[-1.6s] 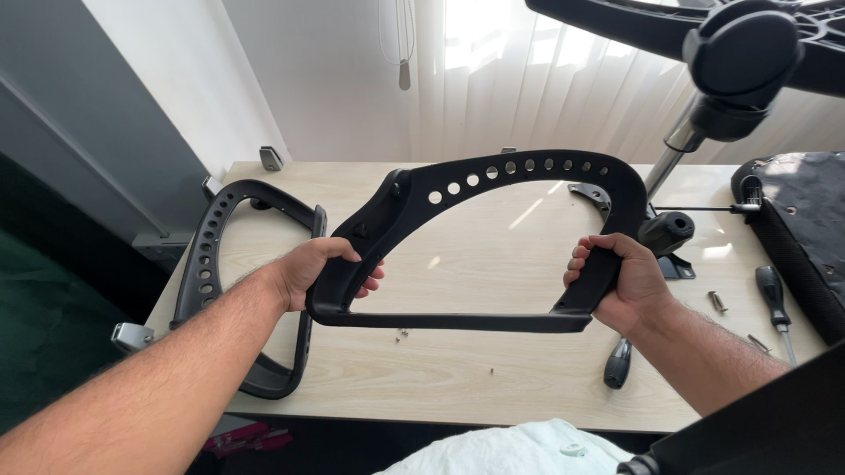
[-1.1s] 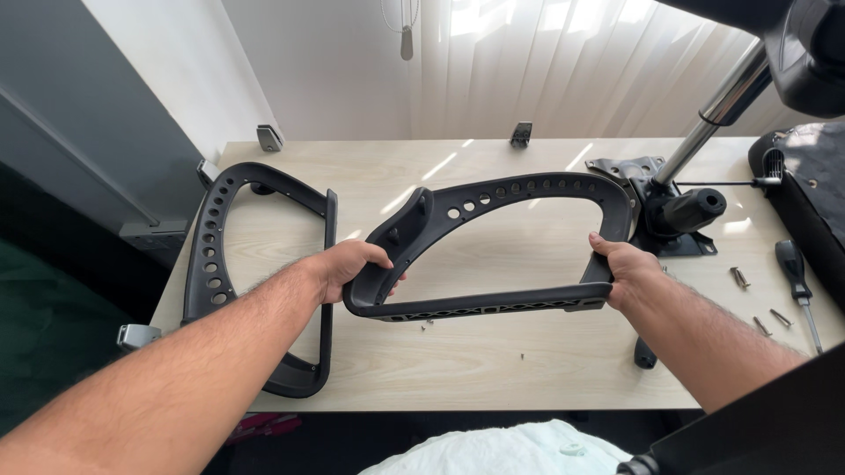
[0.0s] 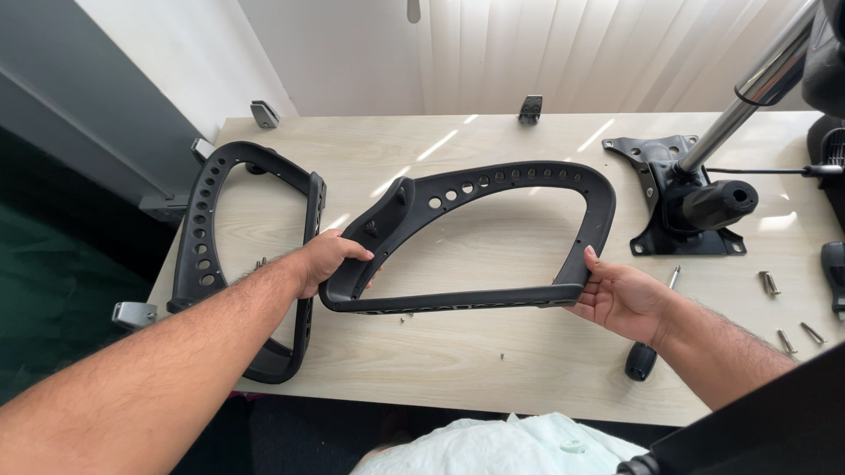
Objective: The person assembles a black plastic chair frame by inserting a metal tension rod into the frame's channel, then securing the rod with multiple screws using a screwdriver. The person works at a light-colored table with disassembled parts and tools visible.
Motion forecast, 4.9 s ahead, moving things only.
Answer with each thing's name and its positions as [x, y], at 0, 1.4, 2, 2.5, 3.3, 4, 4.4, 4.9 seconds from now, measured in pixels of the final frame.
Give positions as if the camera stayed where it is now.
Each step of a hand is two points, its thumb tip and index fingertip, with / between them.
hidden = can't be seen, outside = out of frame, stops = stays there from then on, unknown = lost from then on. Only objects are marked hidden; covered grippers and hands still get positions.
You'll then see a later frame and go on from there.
small silver screw: [502, 356] [502, 356] [502, 356] [502, 356] [483, 339] [378, 272] stops
left hand: [369, 255]/[373, 257] [377, 240]/[354, 253] [366, 256]/[359, 260] [362, 258]/[359, 255] [357, 256]/[368, 253] [352, 244]/[370, 243] stops
right hand: [588, 246]/[567, 271] [566, 265]/[557, 283] [562, 266]/[565, 296] [548, 309]/[543, 324] [484, 342]/[486, 339] [378, 270]/[387, 273] [380, 279]/[389, 278] [379, 278]/[396, 278]

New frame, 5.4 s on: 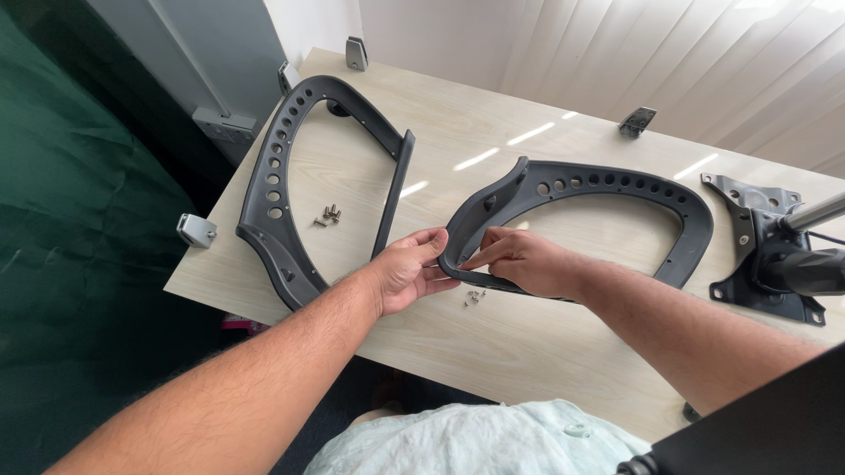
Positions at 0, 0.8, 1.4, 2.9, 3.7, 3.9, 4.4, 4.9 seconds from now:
small silver screw: hidden hidden [488, 307] [507, 219] [496, 221] [494, 222] stops
right hand: [496, 269]/[463, 268] [494, 322]/[490, 315] [491, 320]/[492, 312] [511, 211]/[515, 210] [499, 220]/[498, 220] [499, 221]/[501, 221] [493, 223]/[494, 222] [492, 224]/[490, 219]

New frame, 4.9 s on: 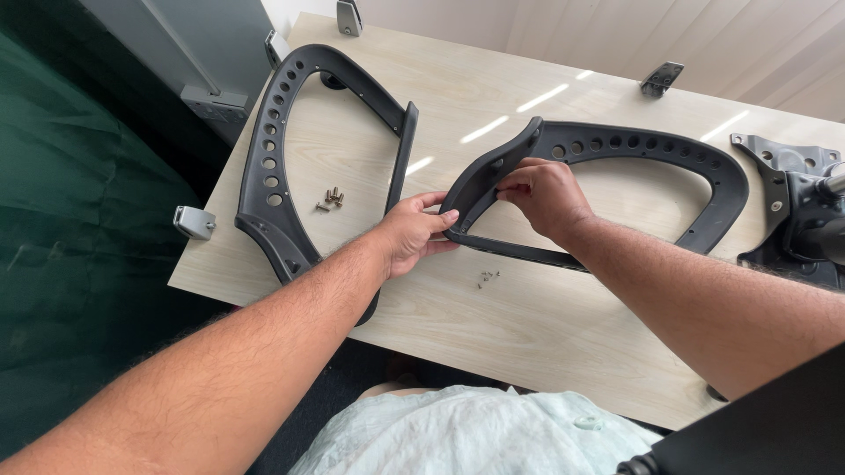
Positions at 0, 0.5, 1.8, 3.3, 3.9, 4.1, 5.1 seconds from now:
small silver screw: hidden hidden [500, 274] [575, 159] stops
right hand: [500, 194]/[498, 189] [515, 197]/[497, 194] [502, 280]/[502, 278] [574, 161]/[574, 167] [570, 162]/[579, 168] [568, 161]/[571, 167] [576, 181]/[565, 165]

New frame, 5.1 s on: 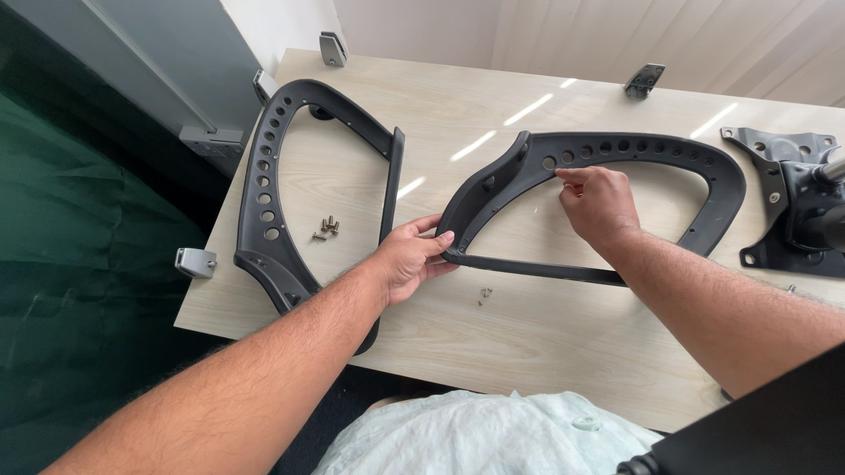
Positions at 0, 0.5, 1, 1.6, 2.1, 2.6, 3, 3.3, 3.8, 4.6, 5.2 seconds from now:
small silver screw: hidden hidden hidden [479, 296] [466, 304] [509, 253] [640, 170] [632, 159] [629, 155] stops
right hand: [568, 188]/[556, 173] [574, 187]/[560, 172] [569, 188]/[557, 164] [487, 309]/[480, 303] [473, 313]/[472, 309] [511, 258]/[513, 255] [637, 172]/[641, 179] [632, 160]/[633, 166] [631, 156]/[627, 163] [630, 157]/[624, 165] [647, 160]/[631, 169]

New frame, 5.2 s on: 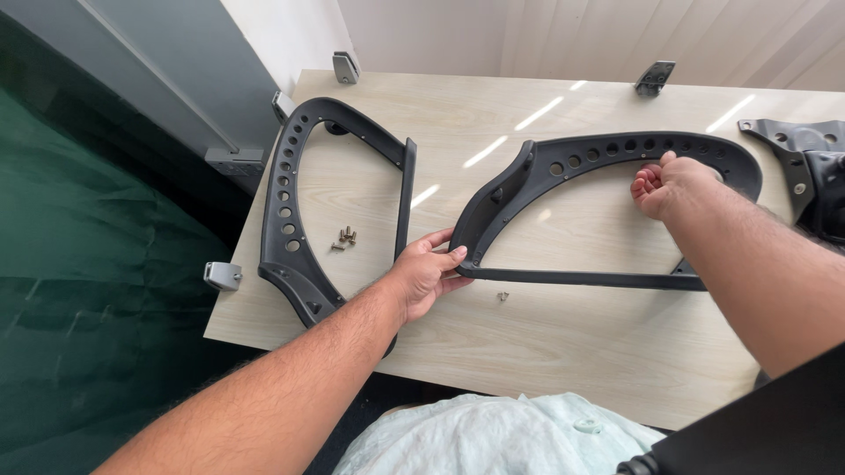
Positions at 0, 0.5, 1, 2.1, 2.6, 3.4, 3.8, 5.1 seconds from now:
black plastic armrest frame: [584, 148] [586, 150] [588, 149] [569, 149] [601, 144] [591, 147] stops
small silver screw: hidden hidden [511, 292] [632, 290] [684, 267] [687, 264] [683, 264] [683, 269]
left hand: [465, 248]/[462, 233] [461, 243]/[464, 229] [459, 242]/[462, 231] [478, 245]/[493, 234] [572, 279]/[570, 267] [580, 281]/[577, 269] [572, 274]/[565, 259] [498, 293]/[494, 287]
right hand: [670, 156]/[653, 166] [532, 280]/[529, 276] [513, 296]/[513, 295] [636, 297]/[636, 294] [682, 266]/[686, 264] [676, 269]/[681, 266] [672, 267]/[677, 269] [688, 251]/[680, 241]

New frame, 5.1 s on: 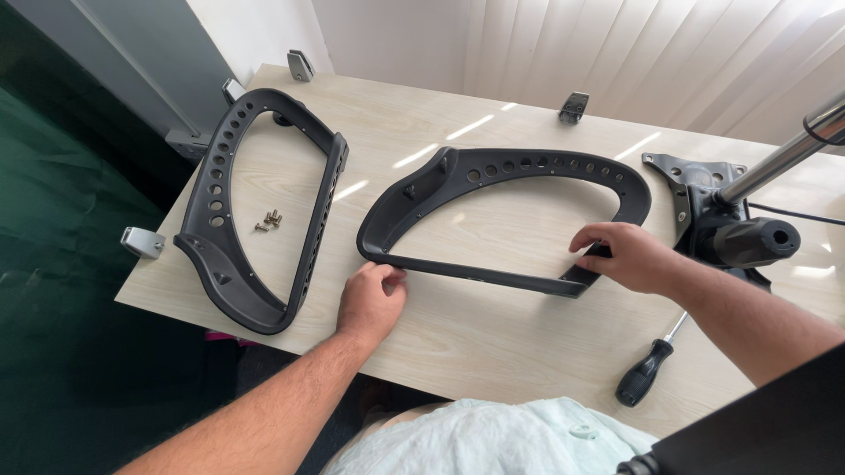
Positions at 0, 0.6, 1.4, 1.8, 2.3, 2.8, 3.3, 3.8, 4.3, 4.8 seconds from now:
small silver screw: hidden hidden [495, 248] [545, 236] [579, 225] [598, 234] [598, 238] [595, 239] [593, 240] [597, 232]
left hand: [401, 285]/[400, 280] [408, 291]/[404, 296] [499, 226]/[490, 254] [547, 224]/[529, 259] [576, 224]/[547, 240] [546, 291]/[514, 262] [530, 281]/[498, 265] [531, 282]/[504, 262] [528, 283]/[503, 264] [518, 274]/[497, 256]
right hand: [580, 263]/[576, 254] [603, 263]/[602, 257] [493, 256]/[492, 247] [542, 241]/[536, 238] [588, 222]/[578, 229] [597, 234]/[604, 236] [596, 239]/[606, 239] [592, 241]/[604, 242] [594, 243]/[604, 240] [596, 224]/[600, 220]

